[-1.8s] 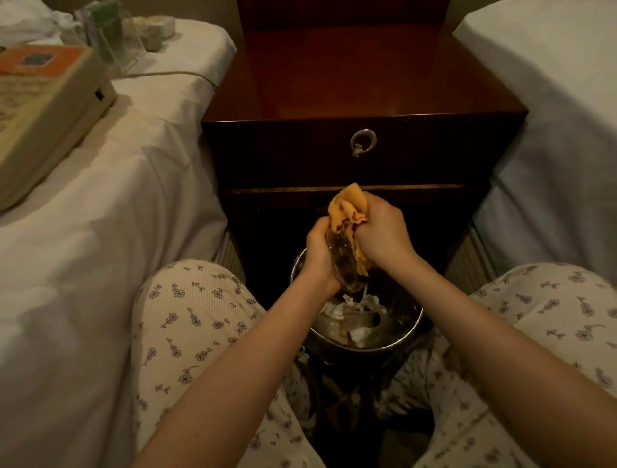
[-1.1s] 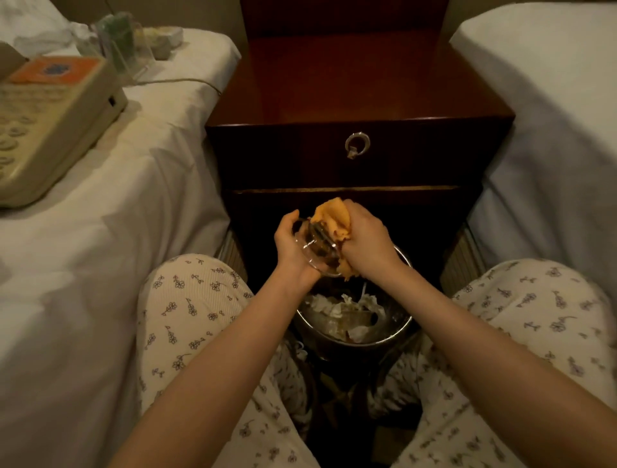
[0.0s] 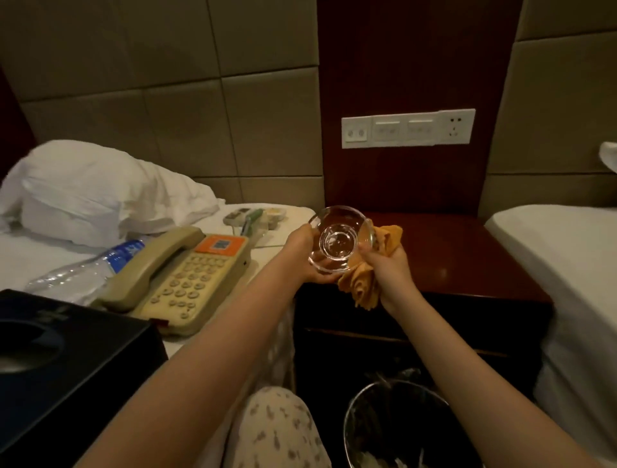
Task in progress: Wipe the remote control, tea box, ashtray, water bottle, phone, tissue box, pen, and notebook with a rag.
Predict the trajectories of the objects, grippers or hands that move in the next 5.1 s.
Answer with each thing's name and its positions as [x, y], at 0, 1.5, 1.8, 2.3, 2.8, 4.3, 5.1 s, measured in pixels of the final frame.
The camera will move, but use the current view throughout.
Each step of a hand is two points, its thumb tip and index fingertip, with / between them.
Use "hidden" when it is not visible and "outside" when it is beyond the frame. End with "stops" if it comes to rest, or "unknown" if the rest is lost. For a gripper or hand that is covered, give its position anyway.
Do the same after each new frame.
orange rag: [368, 270] [224, 219] [217, 209] [206, 207] [248, 167] [383, 294] [400, 279]
clear glass ashtray: [339, 240] [204, 230] [206, 223] stops
plastic water bottle with blue label: [89, 273] [89, 273] [89, 273] [98, 247] [160, 179] [373, 344] [381, 338]
left hand: [325, 230]/[335, 240] [177, 227]/[177, 233] [149, 232]/[146, 221] [127, 273]/[116, 242] [206, 197]/[192, 175] [363, 325]/[372, 297] [391, 344]/[368, 312]
right hand: [356, 243]/[363, 236] [223, 211]/[225, 206] [213, 200]/[214, 195] [194, 203]/[220, 191] [253, 165]/[262, 153] [389, 305]/[381, 307] [409, 284]/[407, 266]

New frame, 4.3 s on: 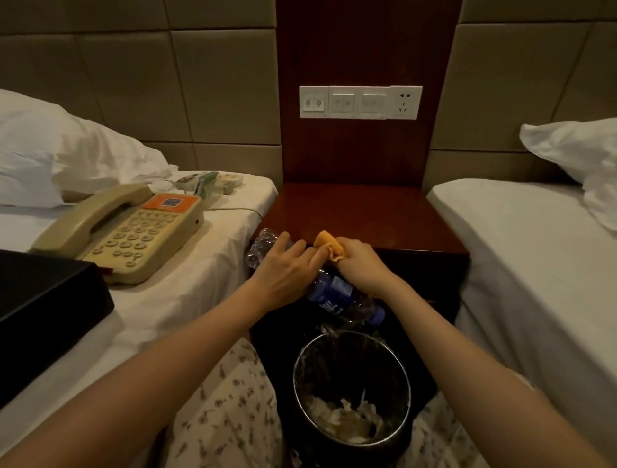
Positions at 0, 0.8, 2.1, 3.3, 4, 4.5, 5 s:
orange rag: [329, 246] [342, 230] [373, 303] [355, 315] [351, 345] [359, 345] [362, 307]
plastic water bottle with blue label: [313, 280] [323, 277] [336, 330] [320, 321] [317, 292] [335, 300] [323, 302]
left hand: [310, 275]/[318, 248] [334, 290]/[315, 264] [355, 314]/[353, 323] [331, 301]/[329, 301] [326, 284]/[324, 274] [358, 317]/[329, 289] [346, 304]/[318, 284]
right hand: [334, 256]/[326, 258] [349, 234]/[349, 219] [362, 294]/[359, 287] [342, 317]/[342, 315] [358, 336]/[349, 340] [347, 318]/[335, 315] [356, 309]/[361, 299]

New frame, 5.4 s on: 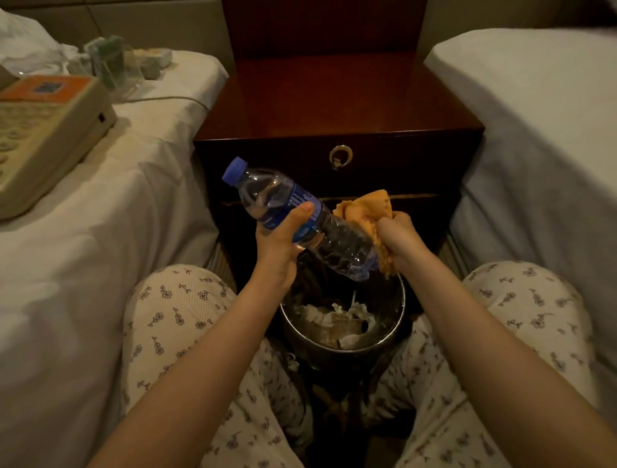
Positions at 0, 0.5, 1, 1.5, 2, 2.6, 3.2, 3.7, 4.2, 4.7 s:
orange rag: [369, 220] [352, 262] [353, 253] [323, 191] [225, 121] outside outside outside [88, 78] [109, 101]
plastic water bottle with blue label: [304, 222] [291, 214] [284, 207] [277, 191] [192, 82] outside outside outside outside outside
beige corded telephone: [34, 137] [34, 137] [34, 137] [34, 137] [34, 137] [34, 137] [34, 137] [34, 137] [34, 137] outside
left hand: [314, 212]/[301, 196] [286, 195]/[277, 188] [302, 197]/[271, 186] [302, 167]/[258, 147] outside outside outside outside outside outside
right hand: [368, 223]/[366, 220] [350, 232]/[340, 242] [350, 233]/[339, 229] [322, 179]/[311, 172] [155, 90]/[178, 79] outside outside outside [45, 65]/[81, 70] [75, 75]/[78, 101]

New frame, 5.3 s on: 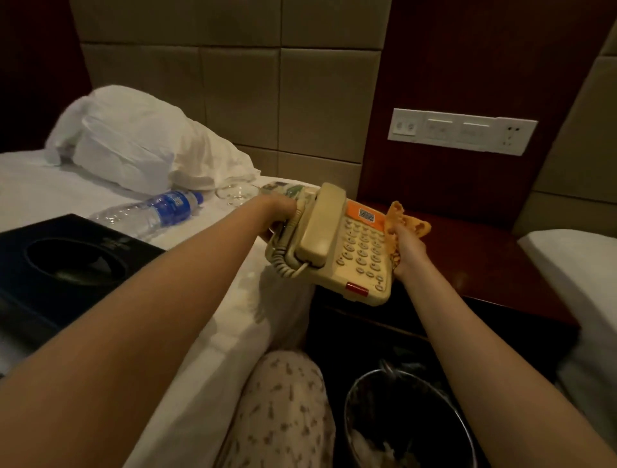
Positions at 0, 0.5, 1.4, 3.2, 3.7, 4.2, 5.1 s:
orange rag: [401, 228] [432, 244] [353, 213] [330, 268] [333, 287] [312, 254] [314, 282]
beige corded telephone: [337, 243] [383, 274] [379, 278] [377, 274] [375, 271] [375, 270] [383, 272]
left hand: [302, 210]/[300, 226] [331, 257]/[347, 261] [331, 260]/[348, 261] [340, 265]/[345, 265] [322, 260]/[348, 261] [308, 261]/[336, 255] unknown
right hand: [383, 223]/[384, 233] [415, 239]/[421, 251] [354, 216]/[355, 222] [340, 269]/[337, 270] [335, 287]/[318, 280] [319, 244]/[315, 238] [324, 281]/[319, 266]

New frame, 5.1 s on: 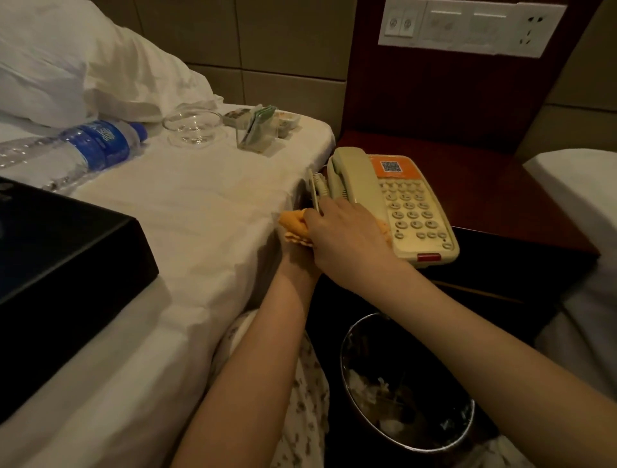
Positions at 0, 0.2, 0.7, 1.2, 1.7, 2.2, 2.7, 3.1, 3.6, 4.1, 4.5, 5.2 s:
orange rag: [298, 228] [317, 233] [400, 232] [417, 196] [438, 173] [435, 162] [394, 136] [325, 143] [380, 138] [433, 160] [442, 177] [390, 277]
beige corded telephone: [384, 209] [387, 208] [379, 211] [376, 213] [381, 212] [382, 217] [383, 218] [375, 223] [387, 222] [388, 224] [382, 209] [386, 204]
right hand: [309, 226]/[303, 208] [344, 261]/[341, 235] [400, 254]/[411, 238] [418, 212]/[423, 190] [440, 188]/[448, 165] [442, 172]/[444, 157] [394, 141]/[400, 135] [330, 145]/[334, 145] [376, 148]/[383, 148] [420, 164]/[415, 174] [422, 173]/[410, 189] [384, 231]/[370, 226]

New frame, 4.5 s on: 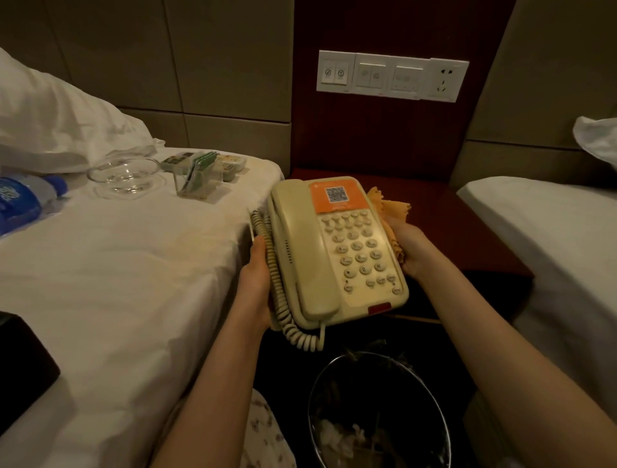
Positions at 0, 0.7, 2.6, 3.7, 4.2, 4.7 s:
orange rag: [389, 214] [349, 326] [398, 209] [403, 278] [363, 238] [228, 243]
beige corded telephone: [335, 251] [337, 247] [342, 260] [329, 273] [280, 232] [133, 226]
left hand: [263, 232]/[288, 244] [266, 240]/[294, 245] [263, 244]/[290, 252] [257, 247]/[275, 257] [213, 167]/[238, 200] [34, 135]/[49, 191]
right hand: [369, 212]/[360, 227] [339, 274]/[323, 275] [384, 211]/[379, 223] [371, 269]/[365, 270] [336, 227]/[337, 231] [193, 233]/[203, 220]

